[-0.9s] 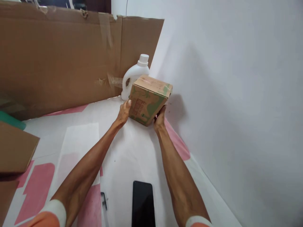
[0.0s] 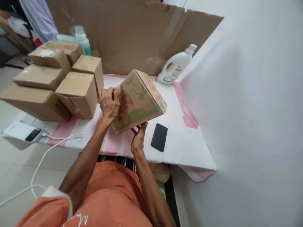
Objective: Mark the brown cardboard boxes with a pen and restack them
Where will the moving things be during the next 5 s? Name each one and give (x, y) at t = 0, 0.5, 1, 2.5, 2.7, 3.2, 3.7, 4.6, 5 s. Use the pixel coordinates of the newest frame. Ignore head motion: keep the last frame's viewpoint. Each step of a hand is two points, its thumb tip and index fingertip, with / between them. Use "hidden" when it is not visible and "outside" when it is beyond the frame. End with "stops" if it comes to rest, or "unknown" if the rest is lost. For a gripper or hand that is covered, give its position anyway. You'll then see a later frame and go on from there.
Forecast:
green-printed cardboard box: (137, 102) (125, 114) (123, 115) (115, 128) (104, 137) (104, 142) (113, 147) (120, 157) (121, 159)
pen with black grip: (141, 126) (141, 126) (141, 126) (141, 126) (141, 126) (140, 130) (146, 134) (186, 160) (181, 164)
left hand: (118, 85)/(117, 94) (99, 120)/(105, 118) (114, 149)/(108, 129) (99, 124)/(95, 96) (93, 132)/(86, 100) (93, 135)/(81, 102) (101, 145)/(91, 109) (105, 142)/(103, 122) (110, 147)/(102, 122)
right hand: (147, 123)/(141, 115) (122, 141)/(132, 125) unknown

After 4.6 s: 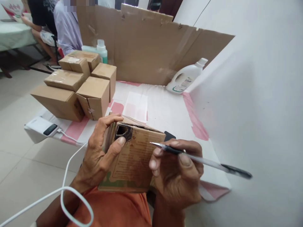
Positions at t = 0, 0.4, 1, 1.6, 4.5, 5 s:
green-printed cardboard box: (132, 156) (119, 150) (121, 150) (161, 161) hidden hidden
pen with black grip: (201, 160) (195, 164) (187, 170) (148, 129) (144, 134) (144, 134)
black smartphone: (169, 136) (169, 136) (169, 136) (169, 136) (162, 134) (159, 134)
left hand: (123, 138)/(122, 120) (127, 143)/(121, 120) (127, 143)/(121, 120) (118, 133)/(107, 109) unknown

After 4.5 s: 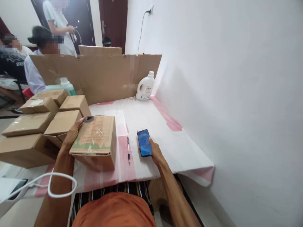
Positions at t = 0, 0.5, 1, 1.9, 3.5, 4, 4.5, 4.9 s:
green-printed cardboard box: hidden hidden (106, 141) (140, 95) (158, 91) (153, 95) stops
plain taped cardboard box: (63, 125) (63, 125) (63, 125) (63, 125) (63, 125) (63, 125) (69, 130) (103, 152)
right hand: (147, 134)/(143, 144) (147, 142)/(147, 140) (109, 161)/(114, 142) (148, 101)/(151, 102) (156, 100)/(161, 100) unknown

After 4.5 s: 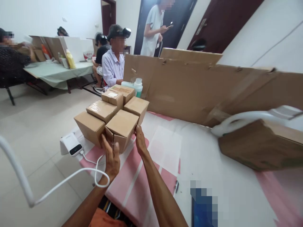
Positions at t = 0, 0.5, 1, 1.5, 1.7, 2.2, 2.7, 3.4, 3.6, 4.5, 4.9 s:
plain taped cardboard box: (122, 129) (147, 182) (142, 175) (143, 198) (141, 196) (143, 204) (139, 198) (143, 201) (144, 202) (143, 196) (143, 196)
pen with black grip: (177, 188) (177, 188) (177, 188) (177, 188) (177, 188) (177, 188) (177, 188) (175, 193) (177, 196) (191, 225) hidden
left hand: (116, 143)/(103, 134) (130, 174)/(133, 154) (128, 161)/(128, 146) (126, 171)/(136, 163) (134, 175)/(132, 149) (157, 185)/(154, 171) (151, 177)/(147, 169) (153, 178)/(149, 166) (154, 179)/(149, 167) (156, 190)/(151, 164) (154, 188)/(149, 164)

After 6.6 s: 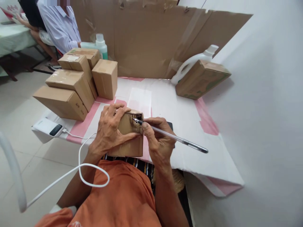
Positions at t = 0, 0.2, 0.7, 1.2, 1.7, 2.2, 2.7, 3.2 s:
plain taped cardboard box: (127, 134) (128, 133) (133, 134) (132, 134) (128, 135) (124, 135) (127, 120) (124, 131)
pen with black grip: (169, 135) (170, 136) (161, 123) (152, 133) stops
black smartphone: (169, 127) (169, 127) (169, 127) (169, 129) (164, 138) (156, 148) (136, 158) (155, 150)
left hand: (137, 131)/(131, 111) (136, 130)/(131, 111) (140, 128)/(134, 108) (137, 127)/(132, 108) (137, 130)/(130, 109) (132, 128)/(130, 113) (123, 122)/(130, 111) (131, 122)/(129, 107)
right hand: (144, 123)/(144, 123) (142, 124)/(142, 128) (151, 126)/(155, 128) (158, 132)/(164, 131) (159, 134)/(161, 135) (190, 147)/(138, 146) (152, 148)/(120, 151) (175, 145)/(140, 144)

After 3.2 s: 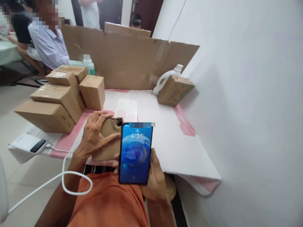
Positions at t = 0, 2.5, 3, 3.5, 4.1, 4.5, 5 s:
plain taped cardboard box: (108, 139) (157, 108) (186, 100) (180, 101) stops
small plain cardboard box: (93, 92) (93, 92) (93, 92) (93, 92) (96, 93) (114, 114) (110, 128)
black smartphone: (136, 153) (154, 143) stops
left hand: (116, 130)/(113, 116) (149, 118)/(143, 110) (182, 106)/(174, 99) (148, 110)/(141, 103) (91, 100)/(85, 101) (107, 125)/(100, 115) (94, 127)/(99, 114)
right hand: (150, 146)/(122, 149) (158, 119)/(158, 116) (185, 106)/(186, 106) (165, 113)/(167, 113) (106, 86)/(102, 91) (120, 111)/(118, 116) (131, 126)/(121, 133)

